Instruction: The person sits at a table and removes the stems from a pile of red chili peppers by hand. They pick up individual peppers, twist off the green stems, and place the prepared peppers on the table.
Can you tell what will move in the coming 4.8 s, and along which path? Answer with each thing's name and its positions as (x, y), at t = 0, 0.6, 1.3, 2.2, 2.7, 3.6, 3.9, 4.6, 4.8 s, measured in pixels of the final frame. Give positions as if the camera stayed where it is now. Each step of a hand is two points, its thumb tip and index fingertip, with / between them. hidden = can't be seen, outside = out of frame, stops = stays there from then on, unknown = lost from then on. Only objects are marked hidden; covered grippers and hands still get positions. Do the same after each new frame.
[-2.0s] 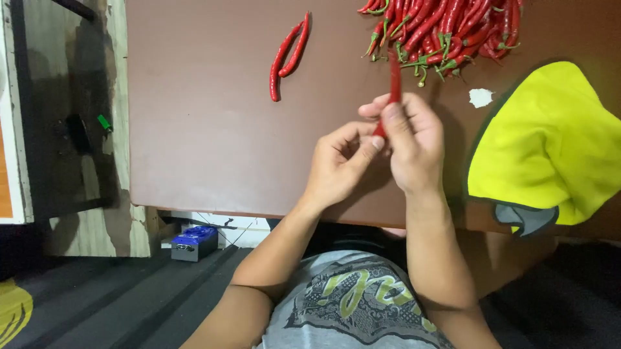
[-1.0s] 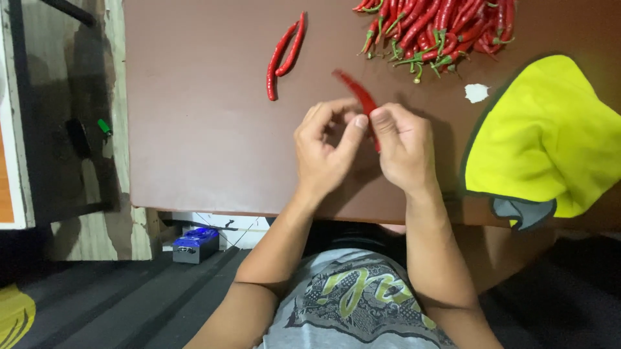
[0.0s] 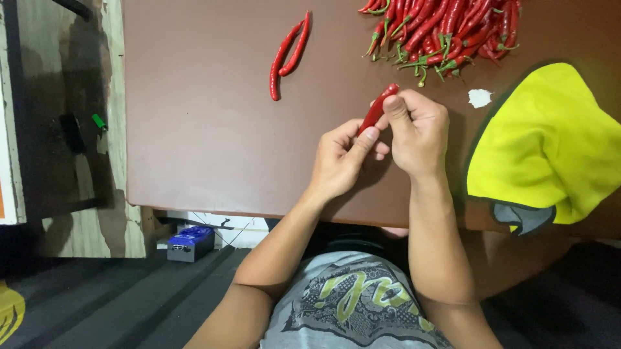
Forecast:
thick red chili pepper: (372, 116) (369, 100) (373, 104) (382, 110) (390, 119) (374, 142) (373, 146) (362, 106) (343, 94)
left hand: (373, 128)/(383, 130) (377, 103)/(381, 133) (368, 76)/(370, 75) (378, 122)/(376, 107) (378, 125)/(381, 119) (386, 126)/(386, 113) (385, 123)/(382, 114) (357, 87)/(339, 72) (330, 74)/(308, 69)
right hand: (388, 95)/(381, 114) (385, 63)/(362, 84) (373, 86)/(378, 81) (382, 114)/(390, 104) (387, 122)/(395, 111) (423, 105)/(409, 107) (390, 122)/(400, 99) (361, 117)/(365, 115) (353, 113)/(345, 105)

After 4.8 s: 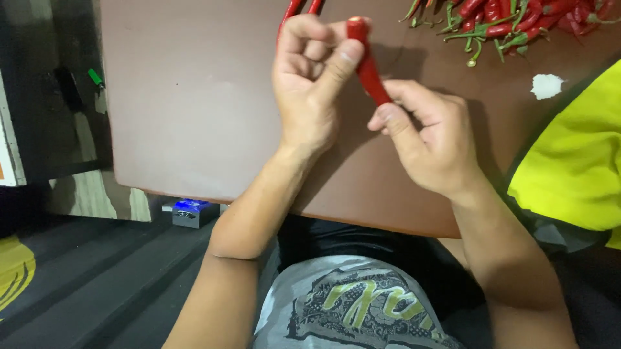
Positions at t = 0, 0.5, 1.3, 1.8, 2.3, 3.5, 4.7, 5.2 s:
thick red chili pepper: (370, 78) (397, 89) (373, 75) (387, 79) (346, 22) (317, 9) outside outside
long curved red chili pepper: (287, 16) (287, 16) (287, 16) (287, 16) (295, 5) outside outside outside
slim red chili pepper: (315, 7) (315, 7) (315, 7) (315, 7) outside outside outside outside
left hand: (356, 49)/(326, 41) (399, 74)/(374, 57) (368, 36)/(340, 40) (382, 57)/(351, 52) (301, 19)/outside outside outside (472, 17)/outside
right hand: (381, 105)/(371, 91) (390, 94)/(384, 99) (407, 90)/(406, 66) (385, 94)/(385, 97) (341, 32)/(347, 33) outside outside outside

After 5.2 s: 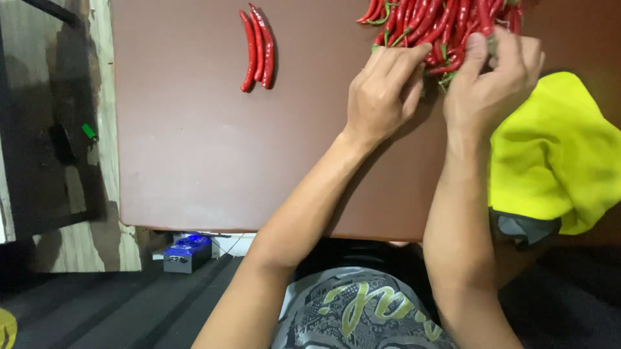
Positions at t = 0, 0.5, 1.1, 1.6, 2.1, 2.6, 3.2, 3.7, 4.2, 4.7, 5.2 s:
tapered red chili pepper: hidden (440, 68) (406, 82) (400, 90) (396, 92) (400, 93) (400, 110) (391, 104) (404, 98) (392, 76) (392, 79)
green chili stem: hidden hidden (442, 67) (441, 78) (433, 65) (435, 76) (466, 46) hidden hidden hidden hidden
left hand: (413, 64)/(426, 49) (433, 72)/(445, 44) (437, 74)/(439, 70) (437, 81)/(437, 86) (428, 71)/(428, 82) (430, 81)/(433, 89) (431, 88)/(441, 73) (419, 78)/(412, 65) (428, 94)/(418, 82) (418, 84)/(397, 70) (425, 85)/(407, 73)
right hand: (481, 31)/(488, 30) (454, 55)/(449, 75) (453, 48)/(451, 72) (451, 52)/(451, 83) (451, 43)/(441, 65) (444, 54)/(442, 69) (488, 38)/(488, 41) (478, 48)/(476, 41) (457, 56)/(447, 80) (447, 66)/(441, 69) (433, 66)/(435, 52)

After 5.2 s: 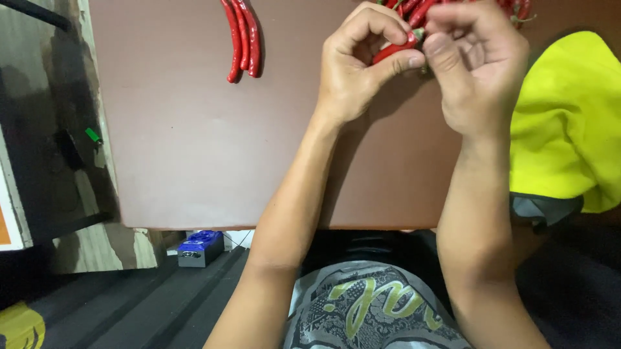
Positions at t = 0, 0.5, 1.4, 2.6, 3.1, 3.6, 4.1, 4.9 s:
tapered red chili pepper: (385, 54) (396, 56) (390, 70) (367, 83) (356, 100) (357, 92) stops
left hand: (423, 58)/(401, 46) (427, 64)/(407, 45) (412, 43)/(409, 43) (392, 39)/(392, 48) (393, 70)/(388, 76) (388, 59)/(390, 60) (386, 59)/(385, 64) (383, 73)/(369, 50)
right hand: (431, 35)/(434, 18) (462, 14)/(438, 32) (416, 46)/(437, 20) (393, 50)/(406, 31) (400, 64)/(401, 62) (435, 11)/(440, 31) (388, 55)/(395, 48) (438, 9)/(439, 55)

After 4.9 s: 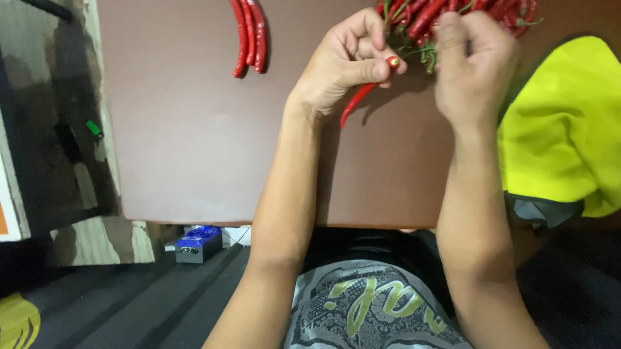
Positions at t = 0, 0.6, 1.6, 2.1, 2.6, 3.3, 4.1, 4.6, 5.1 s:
tapered red chili pepper: (363, 91) (366, 81) (392, 48) (415, 45) (422, 34) (416, 41) (427, 35) (413, 40) (412, 41)
left hand: (391, 71)/(378, 49) (395, 70)/(378, 42) (378, 20)/(380, 7) (379, 17)/(381, 25) (397, 29)/(398, 40) (380, 19)/(383, 28) (384, 16)/(392, 26) (385, 26)/(386, 44) (390, 26)/(386, 42)
right hand: (448, 10)/(446, 56) (406, 46)/(407, 52) (382, 57)/(384, 58) (397, 43)/(398, 37) (413, 33)/(402, 46) (400, 37)/(400, 39) (409, 32)/(410, 33) (411, 33)/(405, 32) (405, 32)/(394, 30)

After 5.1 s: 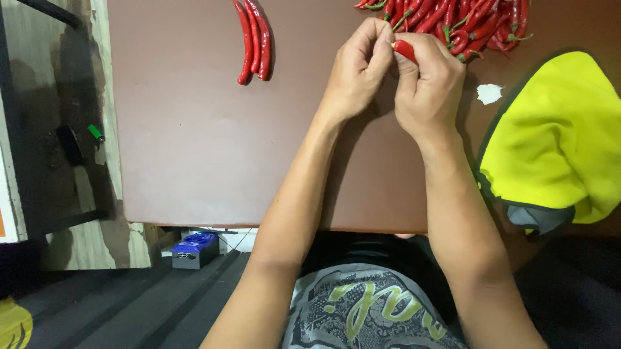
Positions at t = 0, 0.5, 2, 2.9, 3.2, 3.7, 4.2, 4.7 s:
tapered red chili pepper: (408, 52) (418, 50) (415, 62) (389, 57) (398, 82) (400, 46) (400, 50) (399, 52)
left hand: (388, 37)/(384, 53) (393, 43)/(404, 37) (388, 51)/(395, 45) (375, 30)/(377, 46) (399, 39)/(401, 35) (396, 44)/(398, 42) (401, 54)/(387, 53) (396, 51)/(387, 58)
right hand: (402, 44)/(392, 42) (408, 44)/(404, 42) (400, 63)/(404, 74) (389, 50)/(389, 62) (401, 42)/(395, 51) (408, 40)/(394, 36) (414, 47)/(401, 45) (413, 45)/(403, 47)

